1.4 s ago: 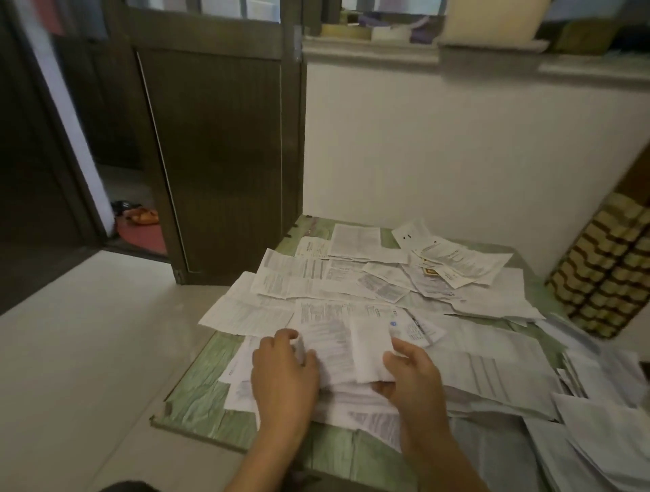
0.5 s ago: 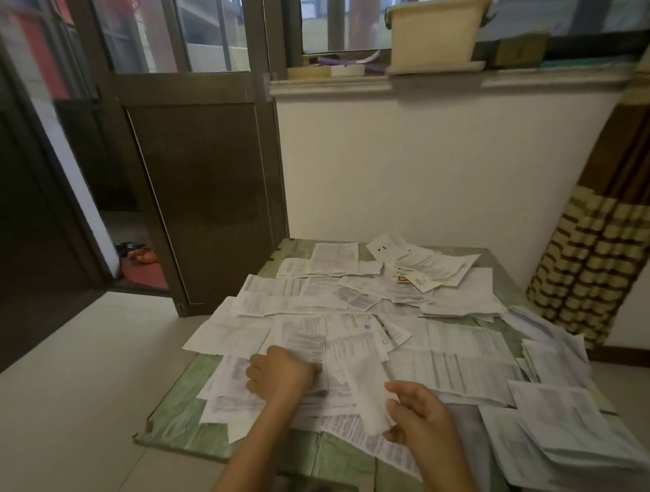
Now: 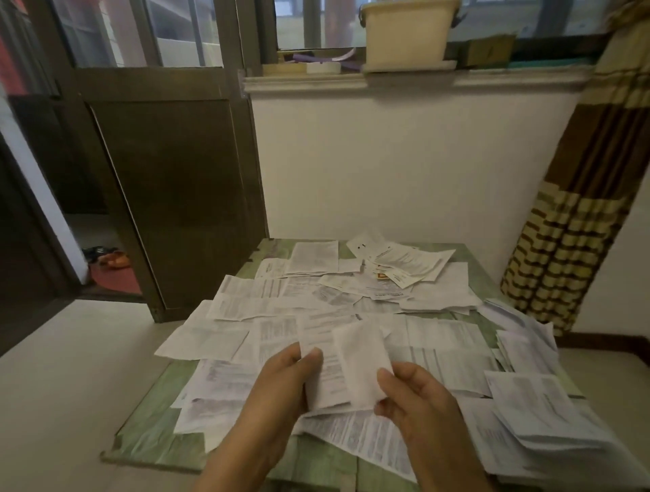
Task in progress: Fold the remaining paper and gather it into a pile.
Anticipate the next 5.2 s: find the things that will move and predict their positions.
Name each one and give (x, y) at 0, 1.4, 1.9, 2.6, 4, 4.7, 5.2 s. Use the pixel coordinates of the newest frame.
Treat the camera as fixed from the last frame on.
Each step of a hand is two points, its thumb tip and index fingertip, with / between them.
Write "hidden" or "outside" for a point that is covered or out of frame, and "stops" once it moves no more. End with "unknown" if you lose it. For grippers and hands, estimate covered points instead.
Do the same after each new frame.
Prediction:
small folded white paper: (363, 363) (537, 369) (526, 398) stops
printed leaflet with blue logo: (300, 340) (320, 342) (320, 342) (320, 342) (335, 392) (323, 436) (354, 422)
left hand: (319, 350)/(340, 349) (416, 385)/(421, 391) (540, 421)/(526, 392) (430, 382)/(421, 340) (307, 370)/(321, 375) (299, 393)/(307, 383) (322, 392)/(332, 394)
right hand: (377, 372)/(376, 378) (569, 366)/(570, 359) (547, 402)/(542, 396) (531, 372)/(526, 371) (355, 378)/(350, 361) (378, 416)/(353, 429) (369, 388)/(371, 395)

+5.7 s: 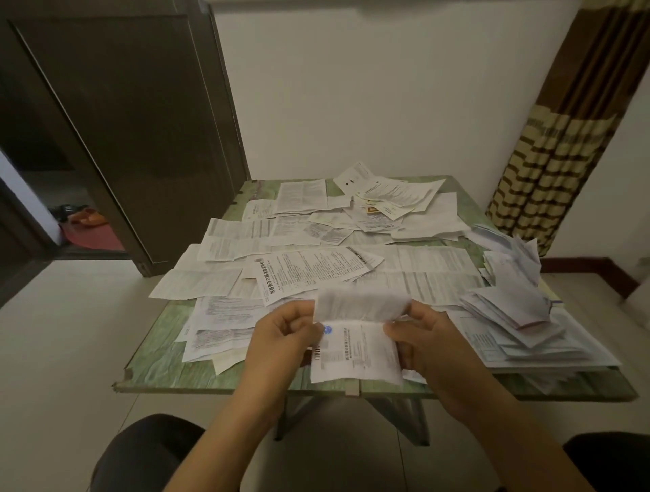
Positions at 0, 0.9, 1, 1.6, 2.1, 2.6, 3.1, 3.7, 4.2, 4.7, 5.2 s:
printed leaflet with blue logo: (357, 337) (360, 337) (370, 335) (538, 269) (509, 311) (501, 314) (514, 304) stops
left hand: (321, 324)/(336, 316) (343, 323)/(354, 316) (350, 322)/(360, 314) (482, 277)/(492, 267) (505, 330)/(501, 339) (517, 343)/(496, 336) (535, 317)/(506, 293) (504, 307)/(486, 281) (368, 306)/(357, 286) (284, 305)/(280, 282) (254, 307)/(254, 296)
right hand: (383, 323)/(373, 318) (384, 329)/(382, 327) (396, 322)/(395, 323) (578, 284)/(571, 274) (531, 308)/(536, 299) (527, 306)/(521, 304) (545, 293)/(539, 292) (548, 271)/(544, 273) (438, 289)/(429, 290) (318, 305)/(306, 278) (281, 306)/(273, 267)

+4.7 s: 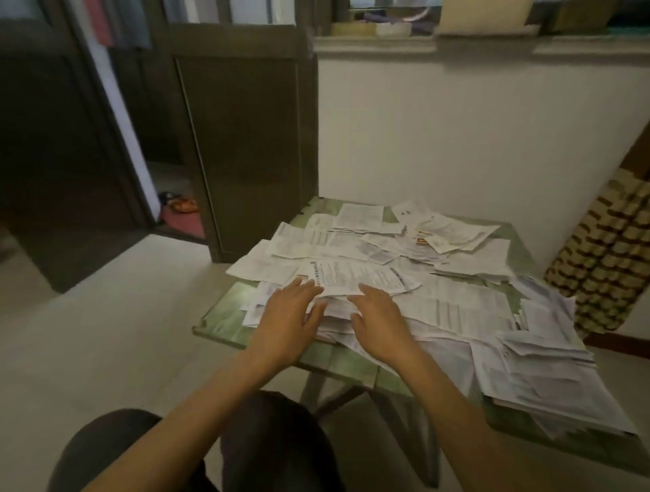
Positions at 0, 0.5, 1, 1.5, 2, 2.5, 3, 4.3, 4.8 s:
leaflet with bold heading and blank back: (355, 278) (354, 279) (310, 265) (321, 293) (323, 314) (313, 308) (308, 309) (243, 307) (209, 294)
left hand: (325, 296)/(325, 279) (302, 293)/(304, 286) (311, 255)/(319, 258) (316, 281)/(322, 285) (296, 294)/(309, 294) (305, 282)/(315, 289) (296, 275)/(302, 296) (236, 280)/(226, 266) (250, 267)/(255, 261)
right hand: (352, 307)/(346, 283) (322, 300)/(322, 268) (312, 323)/(328, 280) (330, 287)/(327, 286) (346, 309)/(331, 310) (327, 281)/(324, 273) (320, 293)/(311, 294) (300, 253)/(298, 249) (338, 263)/(353, 254)

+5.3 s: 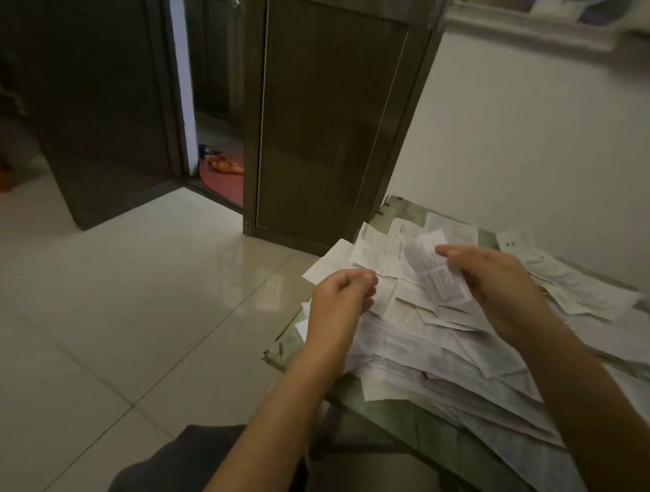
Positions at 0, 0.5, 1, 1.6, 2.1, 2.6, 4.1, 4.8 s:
small densely printed leaflet: (439, 269) (392, 285) (377, 308) (386, 303) (383, 304) (382, 308) (405, 316) (395, 318)
left hand: (372, 275)/(384, 274) (375, 254)/(391, 262) (376, 281)/(384, 272) (377, 277)/(380, 277) (365, 273)/(377, 273) (354, 272)/(371, 279) (378, 290)/(391, 303) (371, 288)/(383, 294)
right hand: (450, 252)/(434, 245) (401, 265)/(386, 248) (395, 279)/(409, 273) (408, 269)/(398, 292) (395, 277)/(390, 285) (393, 285)/(390, 293) (425, 256)/(419, 260) (417, 294)/(414, 293)

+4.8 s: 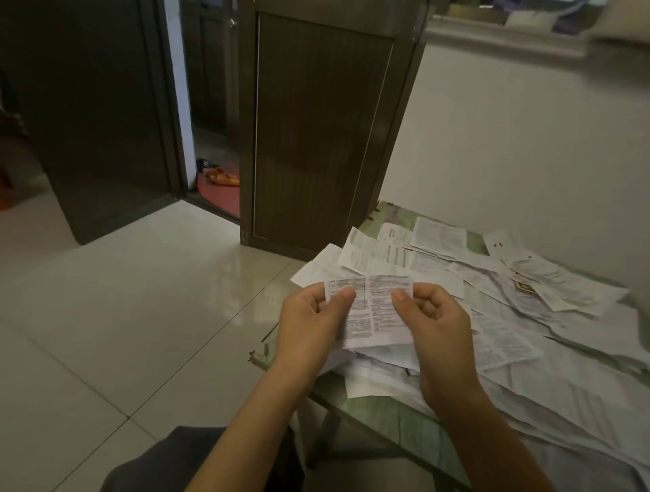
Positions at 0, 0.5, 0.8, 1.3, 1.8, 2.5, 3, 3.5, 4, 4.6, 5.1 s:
leaflet with bold heading and blank back: (338, 357) (338, 357) (308, 346) hidden hidden hidden (372, 346) (372, 346) hidden hidden hidden
small densely printed leaflet: (371, 310) (376, 312) (326, 337) (318, 349) (336, 347) (350, 351) (379, 330) (453, 350) outside outside outside
left hand: (351, 284)/(361, 289) (315, 284)/(314, 312) (291, 298)/(303, 327) (308, 339)/(297, 301) (335, 301)/(337, 307) (344, 288)/(348, 311) (362, 273)/(373, 296) (419, 313)/(430, 313) outside outside outside
right hand: (395, 289)/(392, 288) (395, 302)/(395, 302) (335, 329)/(340, 318) (323, 334)/(336, 321) (338, 322)/(347, 328) (378, 335)/(376, 342) (420, 325)/(412, 313) (483, 328)/(481, 328) outside outside outside

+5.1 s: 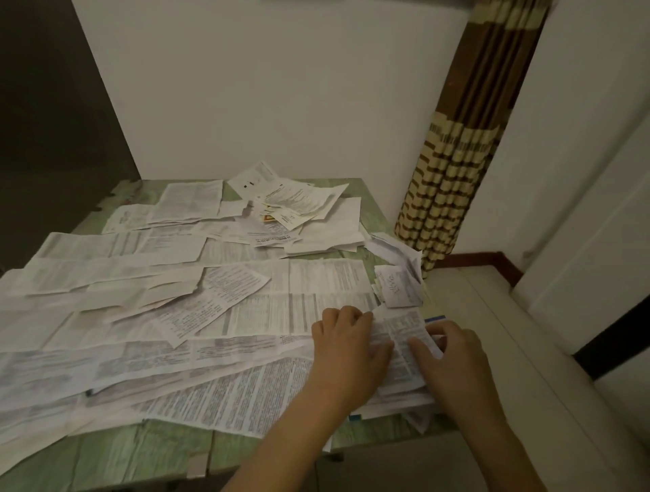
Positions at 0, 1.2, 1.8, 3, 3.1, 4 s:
printed leaflet with blue logo: hidden (396, 328) (399, 333) (394, 335) (392, 332) (402, 345)
small densely printed leaflet: (402, 347) (335, 328) (351, 343) (346, 352) (336, 348) (339, 354)
left hand: (397, 339)/(377, 305) (323, 319)/(326, 322) (339, 330)/(334, 328) (332, 353)/(336, 343) (322, 352)/(327, 341) (326, 340)/(330, 333)
right hand: (411, 335)/(421, 327) (399, 333)/(420, 329) (421, 339)/(418, 327) (365, 353)/(389, 348) (378, 347)/(391, 341) (407, 347)/(391, 314)

